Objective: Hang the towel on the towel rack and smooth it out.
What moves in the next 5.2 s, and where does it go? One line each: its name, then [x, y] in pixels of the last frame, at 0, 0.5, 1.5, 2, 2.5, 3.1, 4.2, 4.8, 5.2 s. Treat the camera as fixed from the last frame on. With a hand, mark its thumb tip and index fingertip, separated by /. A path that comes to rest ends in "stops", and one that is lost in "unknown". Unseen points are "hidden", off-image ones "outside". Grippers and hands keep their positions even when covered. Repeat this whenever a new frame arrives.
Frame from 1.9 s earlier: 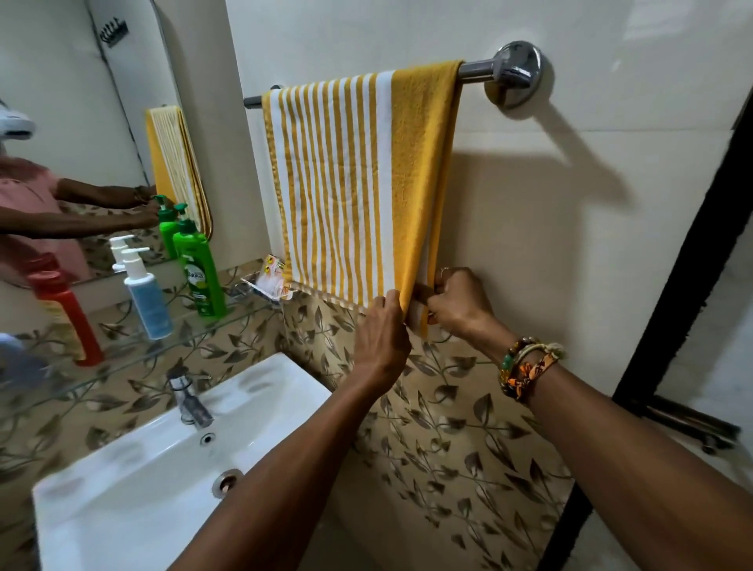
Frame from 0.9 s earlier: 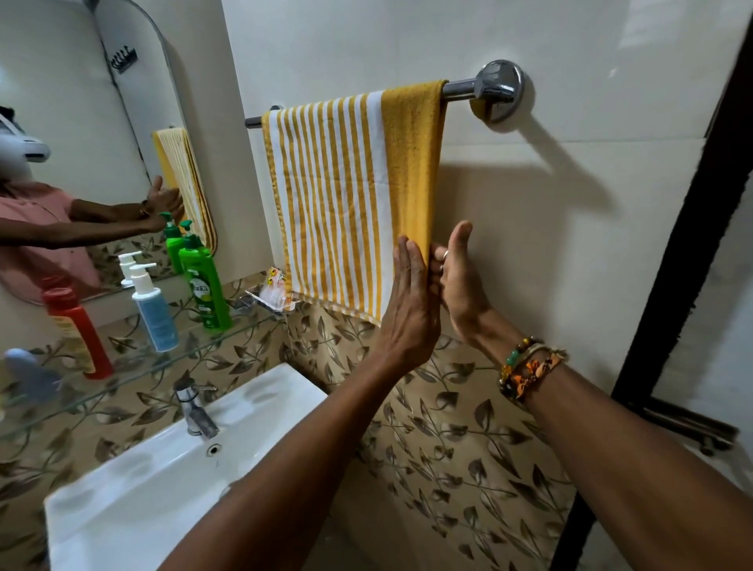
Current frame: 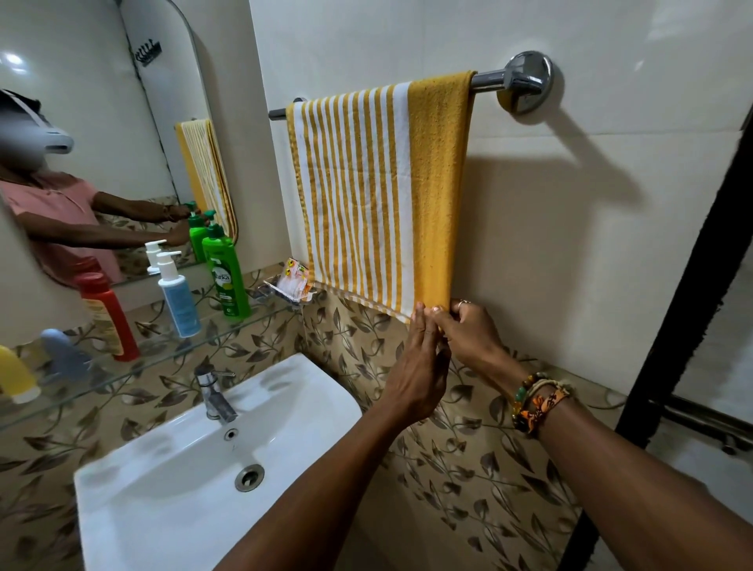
yellow and white striped towel: [376, 202] [378, 203] [395, 215] [414, 213] [417, 213] [422, 212] [393, 209] stops
left hand: [450, 348]/[430, 305] [437, 340]/[428, 308] [302, 186]/[278, 185] [319, 238]/[325, 250] [310, 252]/[316, 267] [310, 262]/[314, 269] [335, 88]/[348, 71] [321, 106]/[323, 106] [319, 108]/[319, 108]
right hand: [432, 306]/[426, 317] [435, 308]/[434, 307] [437, 270]/[455, 267] [448, 285]/[476, 281] [432, 281]/[446, 289] [410, 304]/[426, 310] [352, 97]/[356, 72] [407, 98]/[433, 76] [409, 98]/[437, 82]

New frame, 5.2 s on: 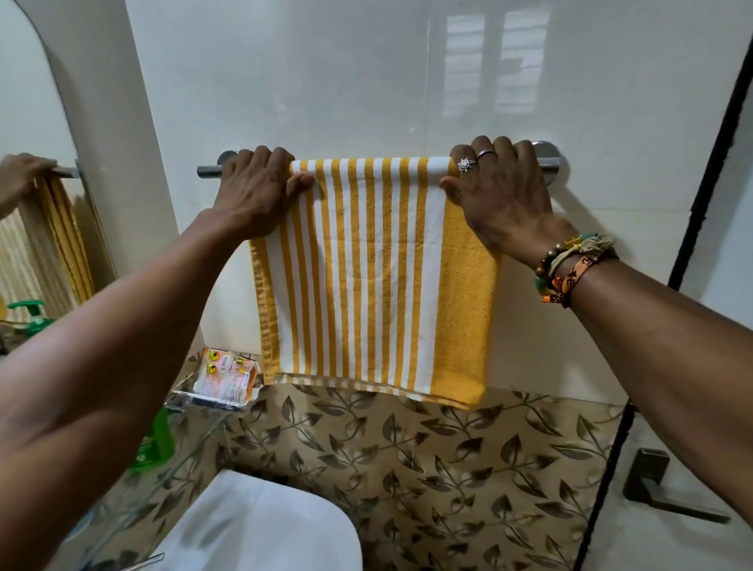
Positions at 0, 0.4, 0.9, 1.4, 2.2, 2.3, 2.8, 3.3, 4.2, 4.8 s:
left hand: [309, 172]/[282, 168] [299, 201]/[260, 148] [336, 230]/[306, 170] [386, 290]/[362, 230] [374, 391]/[329, 330] [354, 414]/[312, 354] outside/[207, 529] outside outside/[161, 562] [279, 499]/[157, 438]
right hand: [449, 172]/[468, 158] [434, 191]/[463, 131] [400, 227]/[426, 153] [394, 295]/[420, 216] [389, 391]/[393, 307] [385, 410]/[387, 322] outside/[352, 442] outside/[351, 513] [362, 539]/[321, 409] [328, 472]/[296, 333]

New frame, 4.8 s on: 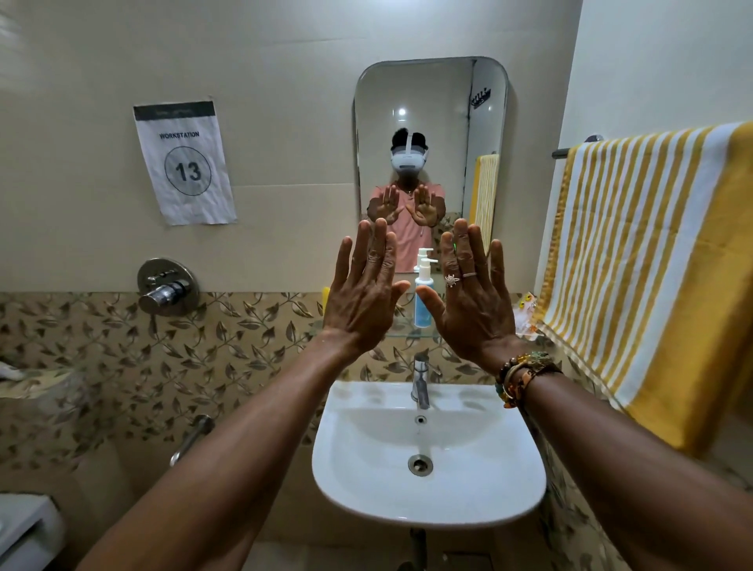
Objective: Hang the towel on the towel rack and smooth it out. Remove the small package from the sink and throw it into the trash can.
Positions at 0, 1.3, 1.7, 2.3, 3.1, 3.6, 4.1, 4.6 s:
left hand: [402, 276]/[384, 230] [393, 241]/[382, 208] [414, 233]/[404, 201] [458, 253]/[448, 225] [501, 303]/[504, 291] [505, 310]/[497, 325] [512, 321]/[508, 327] [512, 283]/[515, 306]
right hand: [419, 283]/[453, 233] [418, 228]/[437, 238] [435, 229]/[459, 205] [474, 246]/[490, 221] [515, 272]/[525, 260] [534, 300]/[536, 305] [532, 307]/[534, 300] [530, 293]/[529, 294]

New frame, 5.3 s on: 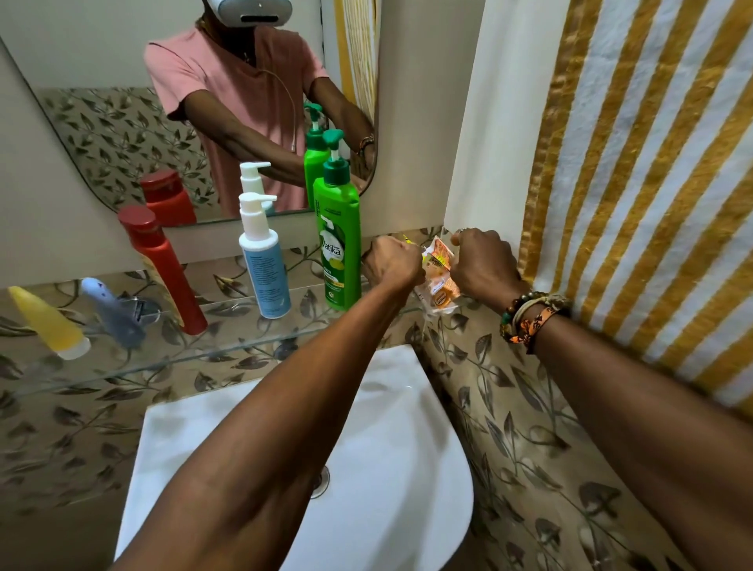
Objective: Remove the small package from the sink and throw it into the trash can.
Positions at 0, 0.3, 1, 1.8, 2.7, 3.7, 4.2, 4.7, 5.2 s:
small clear and orange plastic package: [437, 277] [438, 275] [432, 276] [422, 266] [434, 270] [395, 426] outside outside outside
left hand: [406, 254]/[420, 261] [420, 256]/[426, 263] [415, 280]/[412, 284] [424, 270]/[416, 283] [437, 266]/[422, 276] [413, 335]/[398, 333] [392, 378]/[377, 365] [294, 420]/[284, 416] [196, 510]/[192, 501]
right hand: [462, 259]/[457, 249] [449, 244]/[437, 253] [451, 255]/[438, 243] [430, 270]/[441, 294] [432, 274]/[443, 259] [405, 347]/[433, 319] [379, 398]/[414, 359] [293, 462]/[322, 409] [197, 549]/[224, 466]

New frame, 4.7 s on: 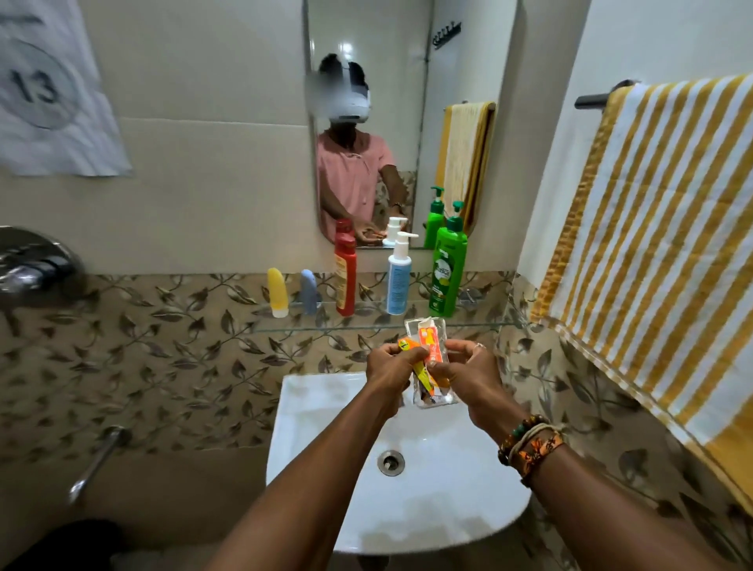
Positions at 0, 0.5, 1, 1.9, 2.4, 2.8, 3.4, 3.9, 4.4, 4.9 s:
small clear and orange plastic package: [428, 359] [376, 389] [260, 486] outside outside outside outside outside outside [19, 565]
left hand: [426, 351]/[418, 352] [372, 386]/[366, 385] [255, 480]/[248, 480] outside outside outside outside outside outside [20, 567]/[17, 565]
right hand: [428, 368]/[442, 348] [375, 402]/[385, 370] [256, 502]/[269, 456] outside outside outside outside outside outside [20, 568]/[25, 555]

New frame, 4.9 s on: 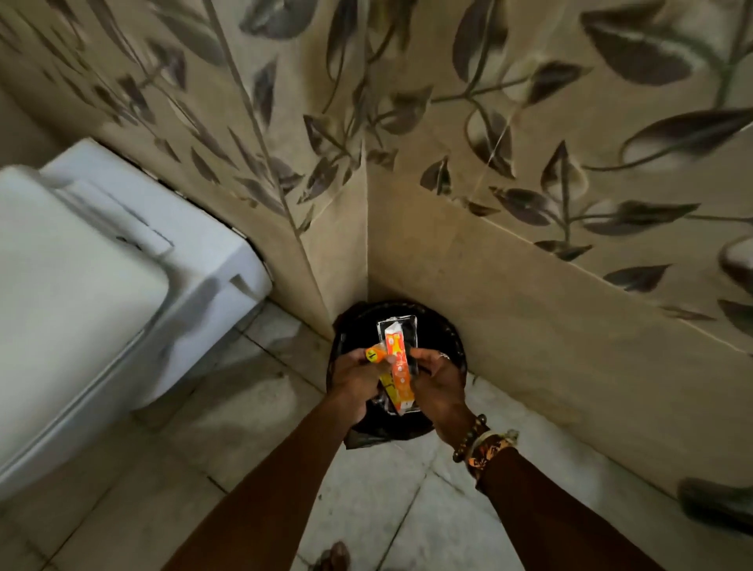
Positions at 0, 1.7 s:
left hand: [396, 365]/[392, 359] [389, 371]/[386, 378]

